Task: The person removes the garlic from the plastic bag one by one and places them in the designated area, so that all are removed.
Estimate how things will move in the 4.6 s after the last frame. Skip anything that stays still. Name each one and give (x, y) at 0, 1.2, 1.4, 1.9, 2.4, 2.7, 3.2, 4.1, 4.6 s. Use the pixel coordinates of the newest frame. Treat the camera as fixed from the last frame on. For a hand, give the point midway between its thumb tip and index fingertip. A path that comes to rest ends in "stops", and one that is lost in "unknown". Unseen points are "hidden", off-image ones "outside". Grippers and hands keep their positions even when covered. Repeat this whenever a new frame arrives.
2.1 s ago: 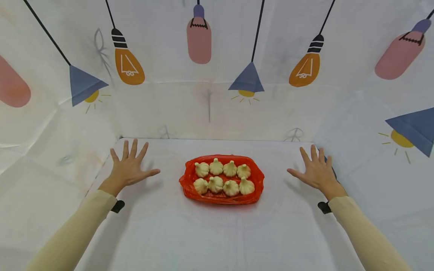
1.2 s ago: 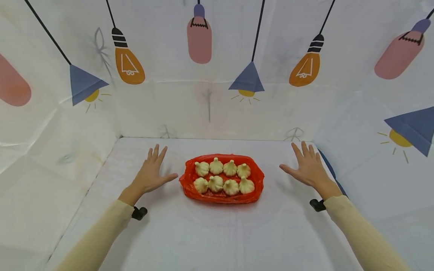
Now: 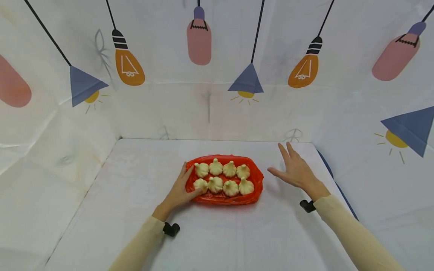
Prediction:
right hand: (277, 158) (240, 150) (234, 149) (223, 146) (212, 152) (205, 156) (199, 162) (196, 170) (198, 170)

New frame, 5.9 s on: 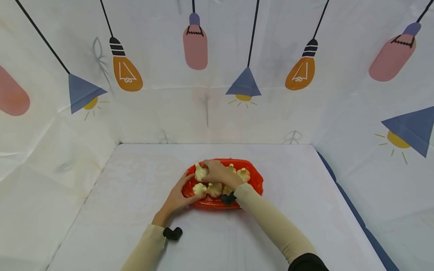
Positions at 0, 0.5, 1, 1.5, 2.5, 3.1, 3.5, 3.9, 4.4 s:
white garlic bulb: (201, 173) (207, 169) (218, 158) (237, 149) (267, 160) (269, 169) (267, 168) (266, 166) (264, 165)
right hand: (201, 175) (205, 172) (218, 160) (240, 151) (270, 163) (272, 171) (271, 170) (269, 168) (268, 166)

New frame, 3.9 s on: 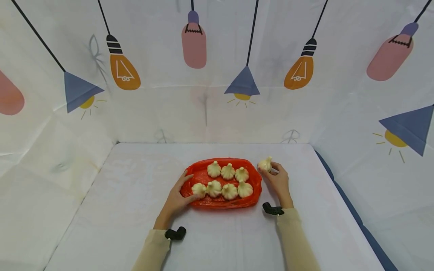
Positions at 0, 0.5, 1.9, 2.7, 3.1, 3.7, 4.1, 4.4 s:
right hand: (268, 167) (266, 165) (269, 161) (220, 169) (206, 179) (198, 191) stops

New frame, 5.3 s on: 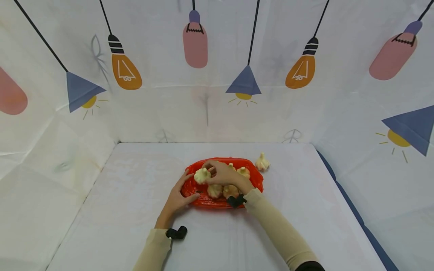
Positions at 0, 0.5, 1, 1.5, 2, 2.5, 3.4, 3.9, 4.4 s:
white garlic bulb: (202, 176) (206, 171) (214, 166) (225, 157) (241, 149) (251, 149) (270, 155) (276, 158) (279, 162)
right hand: (203, 178) (207, 173) (216, 166) (228, 157) (245, 150) (256, 150) (275, 155) (281, 159) (285, 163)

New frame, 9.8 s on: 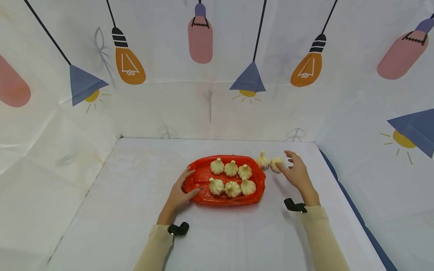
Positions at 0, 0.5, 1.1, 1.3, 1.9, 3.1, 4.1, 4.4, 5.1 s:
white garlic bulb: (216, 187) (216, 187) (216, 187) (216, 187) (216, 187) (217, 186) (219, 177) (223, 171) (229, 167)
right hand: (284, 159) (260, 160) (232, 168) (226, 173) (215, 183) (216, 188) (219, 178) (225, 173) (230, 168)

